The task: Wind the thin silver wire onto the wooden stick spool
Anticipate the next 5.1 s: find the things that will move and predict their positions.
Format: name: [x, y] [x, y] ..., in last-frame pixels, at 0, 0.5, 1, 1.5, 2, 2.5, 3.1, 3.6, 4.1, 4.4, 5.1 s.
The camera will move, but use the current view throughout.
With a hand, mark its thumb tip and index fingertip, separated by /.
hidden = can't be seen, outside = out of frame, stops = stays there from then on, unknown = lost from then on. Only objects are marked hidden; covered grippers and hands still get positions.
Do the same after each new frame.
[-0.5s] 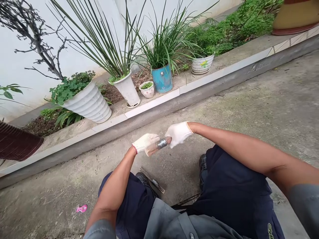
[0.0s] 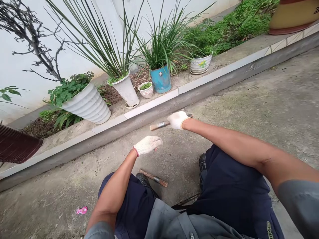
wooden stick spool wound with silver wire: [170, 122] [164, 145] [169, 119] [167, 118] [164, 117] [170, 149] [167, 123] [169, 147] [167, 120] [172, 140] [168, 121]
thin silver wire: hidden hidden hidden [161, 144] [161, 129] [161, 143] hidden hidden hidden hidden hidden
left hand: [161, 142]/[159, 148] [159, 140]/[156, 146] [164, 144]/[161, 151] [156, 137]/[152, 145] [161, 140]/[159, 147] [158, 139]/[154, 146] [163, 145]/[161, 152] [160, 141]/[156, 148] [163, 145]/[161, 151] [156, 138]/[153, 144] [162, 142]/[158, 149]
right hand: [172, 128]/[172, 125] [171, 148]/[173, 145] [172, 123]/[172, 121] unknown

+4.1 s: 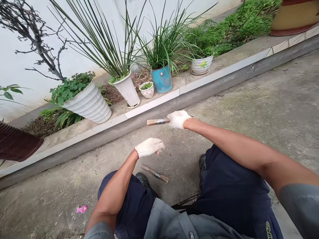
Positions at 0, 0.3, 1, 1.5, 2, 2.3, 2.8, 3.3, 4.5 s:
wooden stick spool wound with silver wire: [167, 120] [173, 140] [168, 121] [168, 147] [167, 121] [172, 137] [162, 123] [174, 135] [170, 150]
thin silver wire: hidden hidden hidden hidden hidden hidden [159, 131] hidden [162, 143]
left hand: [164, 145]/[161, 151] [157, 137]/[153, 144] [162, 142]/[158, 149] [161, 140]/[156, 147] [163, 143]/[161, 149] [157, 136]/[153, 144] [160, 139]/[159, 146] [158, 138]/[154, 145] [157, 137]/[153, 145]
right hand: [170, 126]/[171, 123] [181, 143]/[180, 140] [172, 126]/[171, 123] [177, 152]/[177, 148] [169, 125]/[170, 124] [179, 140]/[177, 138] [161, 130]/[166, 129] [180, 138]/[178, 136] [181, 154]/[179, 149]

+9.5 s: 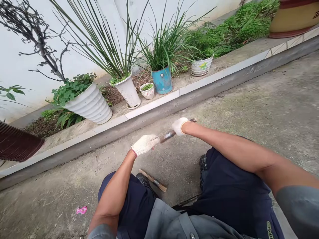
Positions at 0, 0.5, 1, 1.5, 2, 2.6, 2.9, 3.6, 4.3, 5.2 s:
wooden stick spool wound with silver wire: [163, 131] [165, 144] [176, 133] [162, 130] [174, 127] [162, 125] [169, 121] [162, 124] [170, 149] [174, 135]
thin silver wire: hidden hidden hidden hidden hidden [159, 132] [159, 131] [158, 131] [163, 143] hidden

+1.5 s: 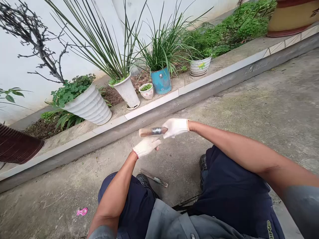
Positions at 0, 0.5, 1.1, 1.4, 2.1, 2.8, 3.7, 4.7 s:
wooden stick spool wound with silver wire: [161, 131] [173, 127] [161, 125] [169, 121] [161, 124] [170, 149] [174, 135] [171, 129]
thin silver wire: hidden hidden [158, 132] [158, 132] [157, 131] [163, 143] hidden hidden
left hand: [161, 141]/[158, 149] [158, 140]/[155, 147] [159, 138]/[157, 147] [160, 140]/[157, 148] [159, 139]/[156, 147] [159, 140]/[156, 147] [158, 139]/[155, 147] [154, 127]/[153, 132]
right hand: [164, 139]/[167, 136] [178, 132]/[176, 129] [163, 133]/[166, 131] [173, 126]/[171, 124] [161, 130]/[166, 128] [182, 152]/[179, 149] [179, 137]/[176, 136] [178, 133]/[176, 132]

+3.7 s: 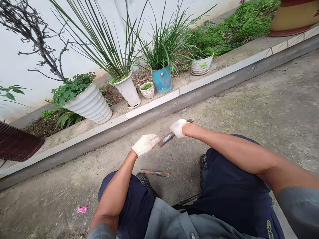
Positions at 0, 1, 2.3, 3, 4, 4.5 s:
wooden stick spool wound with silver wire: [174, 134] [171, 129] [163, 117] [168, 135] [170, 138] [168, 115]
thin silver wire: hidden hidden [156, 123] [160, 133] [160, 135] [156, 127]
left hand: [159, 138]/[156, 146] [155, 126]/[154, 132] [159, 127]/[160, 134] [155, 129]/[154, 134] [154, 131]/[152, 138] [158, 136]/[154, 143]
right hand: [180, 136]/[177, 135] [179, 132]/[177, 131] [165, 124]/[165, 123] [176, 136]/[175, 134] [178, 139]/[177, 138] [171, 119]/[171, 118]

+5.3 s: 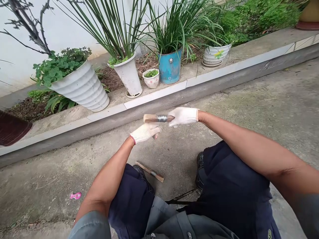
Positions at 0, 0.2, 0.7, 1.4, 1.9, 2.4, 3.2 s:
wooden stick spool wound with silver wire: [168, 119] [172, 113] [173, 132] [174, 113] [173, 132] [170, 112] [169, 133]
left hand: [161, 130]/[157, 137] [161, 132]/[155, 140] [158, 130]/[154, 137] [162, 132]/[157, 139] [162, 130]/[158, 135] [164, 132]/[160, 140] [164, 137]/[162, 143]
right hand: [170, 127]/[172, 125] [175, 119]/[175, 117] [183, 134]/[180, 133] [179, 119]/[177, 116] [182, 138]/[179, 135] [172, 118]/[172, 116] [176, 141]/[175, 138]

